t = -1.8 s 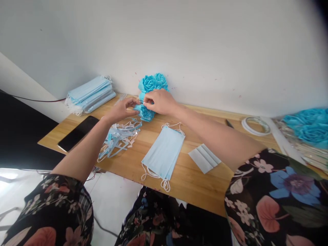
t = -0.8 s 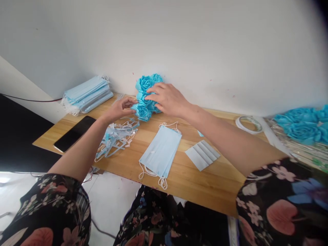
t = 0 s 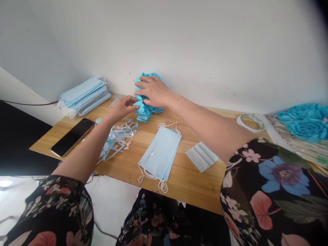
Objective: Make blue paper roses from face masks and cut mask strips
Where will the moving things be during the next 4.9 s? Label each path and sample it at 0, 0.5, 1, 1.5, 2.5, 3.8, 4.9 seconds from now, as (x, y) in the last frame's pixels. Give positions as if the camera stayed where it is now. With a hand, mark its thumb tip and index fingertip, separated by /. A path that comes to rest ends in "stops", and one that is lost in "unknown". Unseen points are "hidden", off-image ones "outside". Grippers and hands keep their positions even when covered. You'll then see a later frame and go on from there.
left hand: (140, 108)/(138, 103) (139, 110)/(136, 103) (132, 106)/(128, 101) (136, 138)/(135, 130) (126, 74)/(126, 71) (137, 71)/(143, 81) unknown
right hand: (142, 99)/(135, 96) (164, 120)/(154, 116) (187, 165)/(177, 163) (188, 175)/(179, 173) (179, 170)/(171, 172) (166, 106)/(162, 101) (165, 101)/(159, 93)

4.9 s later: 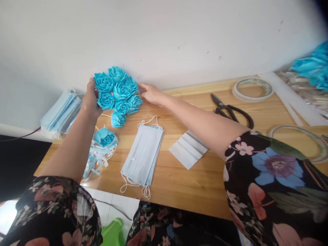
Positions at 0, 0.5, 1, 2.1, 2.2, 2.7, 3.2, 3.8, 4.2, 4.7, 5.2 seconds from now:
blue paper rose on a stick: (105, 137) (105, 137) (105, 137) (88, 125) (89, 124) (108, 111) (109, 115) (104, 117) stops

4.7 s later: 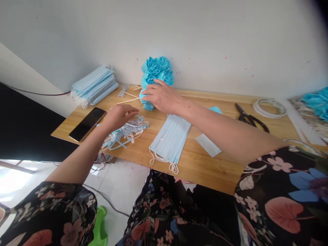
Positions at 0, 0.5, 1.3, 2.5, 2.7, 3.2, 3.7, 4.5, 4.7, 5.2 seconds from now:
blue paper rose on a stick: (145, 98) (145, 97) (145, 98) (149, 97) (149, 97) (135, 115) stops
left hand: (137, 113)/(139, 113) (144, 107)/(141, 111) (141, 107)/(141, 111) unknown
right hand: (150, 100)/(143, 102) (146, 99)/(143, 99) (152, 103)/(142, 99) (202, 182)/(195, 179) (203, 181)/(196, 179) (204, 180)/(195, 177) (189, 132)/(182, 131) (177, 97)/(173, 93) (177, 98)/(172, 97) (175, 98)/(171, 92)

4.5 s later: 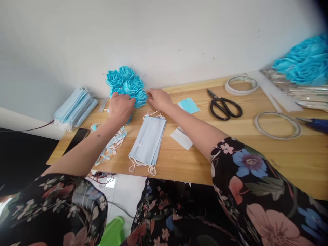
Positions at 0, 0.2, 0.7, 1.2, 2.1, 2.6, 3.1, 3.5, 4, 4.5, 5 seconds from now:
blue paper rose on a stick: hidden hidden (139, 98) (138, 98) (141, 98) (139, 101) (133, 103) (132, 101) (132, 101) (138, 100) (138, 101)
left hand: (133, 105)/(132, 107) (129, 103)/(129, 107) (128, 99)/(128, 104) (126, 97)/(125, 101) (125, 96)/(124, 100) (122, 94)/(122, 96) (122, 94)/(120, 96) (121, 93)/(120, 95) (121, 94)/(122, 95) (121, 92)/(120, 96) (124, 95)/(124, 98)
right hand: (151, 99)/(147, 96) (150, 100)/(147, 99) (148, 101)/(144, 96) (143, 101)/(139, 101) (147, 98)/(143, 92) (146, 99)/(143, 96) (137, 112)/(131, 100) (133, 109)/(136, 95) (135, 103)/(136, 98) (142, 101)/(142, 95) (143, 90)/(142, 91)

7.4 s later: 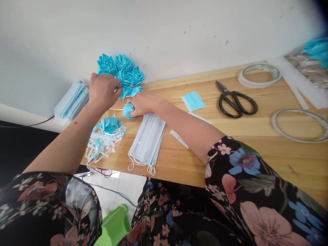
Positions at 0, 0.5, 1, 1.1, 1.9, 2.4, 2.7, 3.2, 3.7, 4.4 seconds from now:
blue paper rose on a stick: (110, 124) (110, 124) (110, 124) (110, 124) (105, 121) (110, 101) (118, 102) (121, 104) stops
blue paper rose on a stick: (133, 91) (133, 91) (129, 89) (129, 89) (121, 90) (121, 89) (122, 88) (121, 88) hidden hidden
left hand: (121, 88)/(122, 88) (121, 89)/(120, 91) (120, 90)/(121, 92) (122, 89)/(121, 92) (108, 120)/(107, 114) (109, 95)/(106, 93) (114, 93)/(111, 94) (123, 110)/(121, 101) (122, 103)/(122, 96) (126, 118)/(124, 119)
right hand: (131, 114)/(129, 103) (128, 106)/(131, 97) (127, 101)/(124, 102) (127, 101)/(121, 101) (130, 99)/(121, 97) (130, 98)/(120, 95) (130, 97)/(121, 96) (129, 95)/(120, 94) (130, 88)/(123, 90) (126, 110)/(118, 102)

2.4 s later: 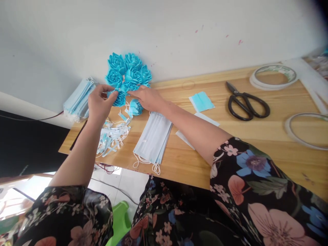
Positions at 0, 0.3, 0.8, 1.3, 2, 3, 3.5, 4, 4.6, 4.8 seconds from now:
blue paper rose on a stick: (118, 98) (126, 100) (129, 101) (131, 100) (131, 102) (129, 101) (130, 100) (130, 100) (126, 101) (126, 100)
left hand: (117, 93)/(114, 90) (123, 91)/(119, 92) (130, 108)/(129, 99) (129, 101)/(129, 94) (132, 116)/(131, 117) (116, 116)/(116, 108) (124, 96)/(123, 95) (125, 93)/(123, 90) (120, 91)/(126, 91) (120, 90)/(125, 90)
right hand: (138, 97)/(128, 93) (137, 96)/(128, 94) (137, 94)/(127, 92) (138, 87)/(130, 89) (133, 108)/(125, 100) (134, 108)/(126, 98) (147, 77)/(142, 76) (151, 86)/(147, 84) (145, 92)/(144, 87) (145, 94)/(143, 88)

